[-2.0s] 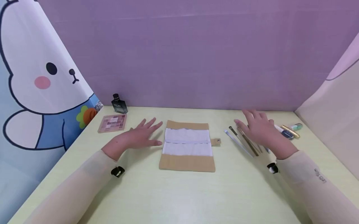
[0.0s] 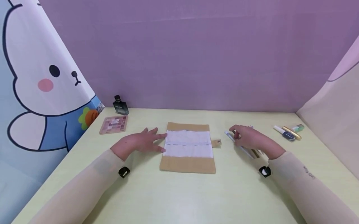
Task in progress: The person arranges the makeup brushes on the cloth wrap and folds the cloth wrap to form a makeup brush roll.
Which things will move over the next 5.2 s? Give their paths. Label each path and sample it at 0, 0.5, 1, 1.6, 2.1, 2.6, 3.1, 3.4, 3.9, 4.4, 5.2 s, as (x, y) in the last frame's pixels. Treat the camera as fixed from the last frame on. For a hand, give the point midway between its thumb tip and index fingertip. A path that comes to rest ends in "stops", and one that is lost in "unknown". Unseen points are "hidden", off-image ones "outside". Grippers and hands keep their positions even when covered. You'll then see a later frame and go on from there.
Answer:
white makeup brush: (240, 146) (238, 146) (237, 146) (234, 144) (222, 134) (209, 129) (191, 123) (183, 122) (175, 126) (173, 128) (170, 134)
right hand: (231, 136) (230, 139) (230, 139) (228, 133) (221, 123) (209, 119) (192, 114) (184, 115) (177, 118) (174, 119) (170, 124)

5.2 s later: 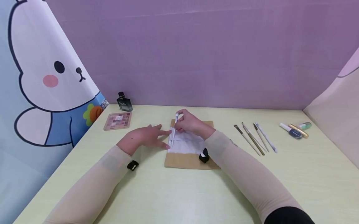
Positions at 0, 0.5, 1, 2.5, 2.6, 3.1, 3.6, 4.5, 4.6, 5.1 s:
white makeup brush: (174, 131) (173, 136) (173, 140) stops
right hand: (174, 121) (172, 126) (172, 131) (183, 124) (185, 124) (203, 118) (225, 114) (239, 120) (239, 121) (240, 124)

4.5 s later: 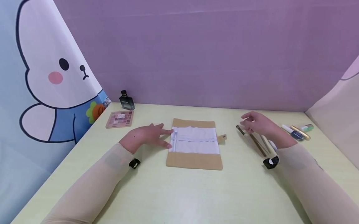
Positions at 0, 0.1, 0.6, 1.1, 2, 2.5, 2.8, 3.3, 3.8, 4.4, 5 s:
cream makeup brush with dark bristles: (250, 141) (250, 141) (250, 141) (249, 141) (245, 138) (239, 134) (234, 131) (224, 124) (204, 117) (192, 118) (188, 122)
right hand: (240, 121) (241, 121) (242, 125) (241, 130) (237, 129) (232, 122) (230, 118) (221, 112) (206, 106) (194, 108) (189, 114)

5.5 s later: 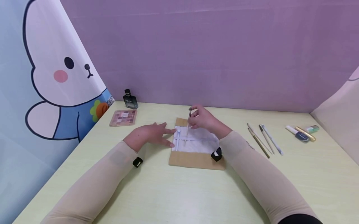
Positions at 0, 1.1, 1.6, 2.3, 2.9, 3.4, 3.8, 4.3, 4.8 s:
cream makeup brush with dark bristles: (187, 127) (186, 139) stops
right hand: (188, 115) (184, 128) (184, 129) (199, 120) (225, 118) (242, 122) (250, 127) (246, 132) (244, 134)

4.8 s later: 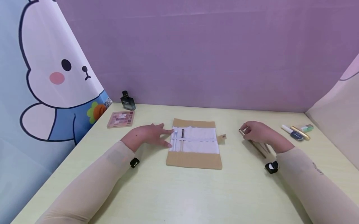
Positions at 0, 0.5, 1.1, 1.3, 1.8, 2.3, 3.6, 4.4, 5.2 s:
gold makeup brush: (252, 144) (250, 143) (239, 135) (233, 131) (216, 125) (206, 122) (195, 123) (193, 130) (191, 137)
right hand: (242, 134) (240, 133) (232, 124) (228, 120) (217, 114) (208, 112) (195, 113) (193, 119) (190, 126)

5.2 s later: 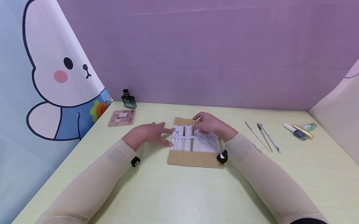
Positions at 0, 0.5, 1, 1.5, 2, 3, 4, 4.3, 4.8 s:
right hand: (191, 124) (190, 129) (189, 132) (192, 130) (200, 122) (236, 114) (250, 127) (251, 129) (247, 128)

